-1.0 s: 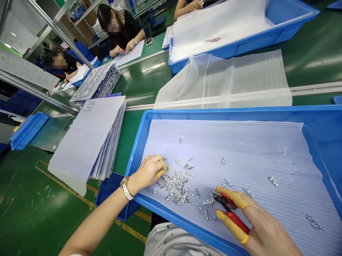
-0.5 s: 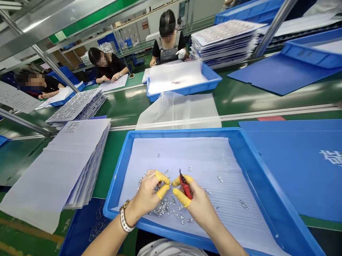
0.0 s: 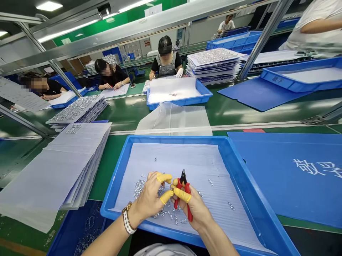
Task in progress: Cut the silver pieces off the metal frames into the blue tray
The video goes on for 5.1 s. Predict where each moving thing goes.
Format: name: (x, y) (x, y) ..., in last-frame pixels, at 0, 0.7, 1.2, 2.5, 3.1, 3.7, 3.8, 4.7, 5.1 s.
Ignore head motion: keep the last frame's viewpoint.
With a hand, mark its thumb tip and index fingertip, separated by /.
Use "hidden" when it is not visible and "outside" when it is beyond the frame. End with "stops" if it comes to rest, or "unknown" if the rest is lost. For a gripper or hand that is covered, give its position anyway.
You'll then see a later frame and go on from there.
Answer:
red-handled cutters: (183, 190) (180, 191) (177, 191) (186, 200) (183, 200) (187, 199) (188, 200) (201, 204) (198, 203)
left hand: (170, 190)/(172, 181) (169, 184)/(168, 186) (169, 182)/(169, 184) (171, 184)/(169, 187) (170, 185)/(169, 189) (172, 185)/(169, 189) (172, 185)/(170, 189) (163, 202)/(165, 205) (154, 200)/(158, 203)
right hand: (175, 188)/(174, 183) (171, 184)/(172, 181) (170, 184)/(169, 181) (179, 195)/(178, 192) (180, 197)/(176, 191) (180, 195)/(178, 186) (181, 195)/(178, 187) (192, 199)/(191, 191) (189, 199)/(188, 190)

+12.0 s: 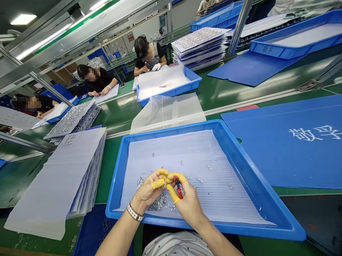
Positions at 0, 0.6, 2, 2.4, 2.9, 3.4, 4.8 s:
small silver piece: (166, 181) (167, 183) (170, 185) (170, 185) (174, 187) (173, 185) (161, 175)
left hand: (165, 181)/(168, 174) (167, 183)/(168, 175) (168, 187)/(171, 186) (167, 186)/(169, 186) (172, 188)/(172, 186) (171, 186)/(171, 185) (159, 175)/(158, 174)
right hand: (170, 184)/(169, 179) (172, 188)/(169, 184) (174, 189)/(173, 183) (174, 188)/(173, 182) (171, 185)/(173, 177) (169, 186)/(171, 178) (175, 190)/(174, 181)

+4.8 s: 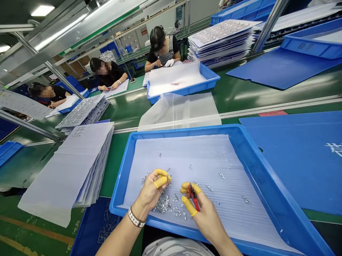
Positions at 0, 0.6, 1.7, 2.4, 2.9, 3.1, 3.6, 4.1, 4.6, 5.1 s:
red-handled cutters: (193, 198) (193, 197) (186, 186) (187, 184) (187, 196) (186, 196) (187, 197) (193, 197) stops
small silver piece: (169, 178) (171, 183) (172, 184) (172, 187) (173, 189) (173, 189) (173, 189) hidden hidden hidden
left hand: (168, 177)/(166, 176) (170, 184)/(167, 180) (172, 182)/(173, 182) (172, 187)/(170, 184) (171, 188)/(171, 186) (172, 188)/(171, 187) (172, 188)/(171, 187) (144, 173)/(147, 169) (144, 183)/(145, 179) (142, 177)/(143, 177)
right hand: (184, 196)/(183, 186) (183, 195)/(182, 185) (174, 184)/(176, 177) (174, 183)/(177, 177) (177, 190)/(176, 186) (177, 191)/(177, 186) (178, 191)/(177, 187) (182, 192)/(183, 185) stops

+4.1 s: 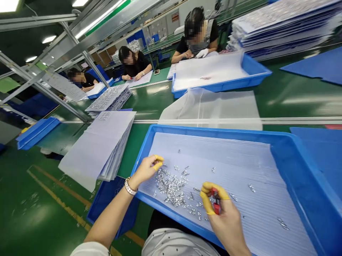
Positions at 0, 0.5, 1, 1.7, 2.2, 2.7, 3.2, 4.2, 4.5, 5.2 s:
red-handled cutters: (215, 201) (214, 201) (214, 201) (212, 200) (211, 200) (209, 199) stops
small silver piece: hidden hidden hidden (178, 168) (183, 174) (191, 181) (191, 180) hidden hidden hidden
left hand: (162, 165)/(164, 162) (159, 174)/(160, 171) (159, 169)/(160, 168) (175, 169)/(176, 169) (179, 176)/(181, 178) (187, 182)/(189, 185) (189, 178)/(192, 180) (165, 178)/(160, 173) (157, 172)/(159, 174) (160, 173)/(161, 174)
right hand: (202, 192)/(204, 186) (202, 194)/(204, 187) (202, 194)/(203, 188) (201, 193)/(202, 188) (200, 194)/(199, 183) (198, 195)/(195, 181) (197, 196)/(193, 182) (203, 197)/(200, 185) stops

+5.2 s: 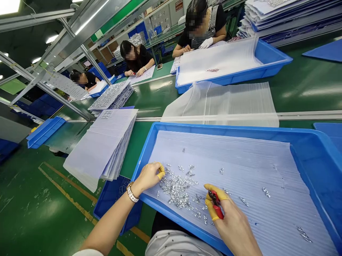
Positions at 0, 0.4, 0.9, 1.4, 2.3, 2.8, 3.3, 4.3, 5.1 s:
red-handled cutters: (216, 203) (213, 201) (218, 199) (214, 195) (219, 195) (231, 204) (235, 208) (234, 208) (219, 193)
small silver piece: hidden (175, 176) (191, 186) (197, 192) (202, 188) hidden hidden hidden hidden
left hand: (164, 173)/(164, 174) (177, 175)/(173, 176) (192, 188)/(187, 185) (198, 193)/(194, 191) (201, 187)/(198, 185) (169, 173)/(169, 173) (175, 194)/(175, 190) (169, 188)/(169, 190) (199, 184)/(197, 182)
right hand: (210, 200)/(206, 187) (211, 201)/(205, 186) (208, 194)/(204, 183) (201, 192)/(200, 185) (204, 189)/(205, 181) (214, 197)/(215, 187) (217, 200)/(219, 189) (217, 200)/(218, 190) (206, 187)/(207, 176)

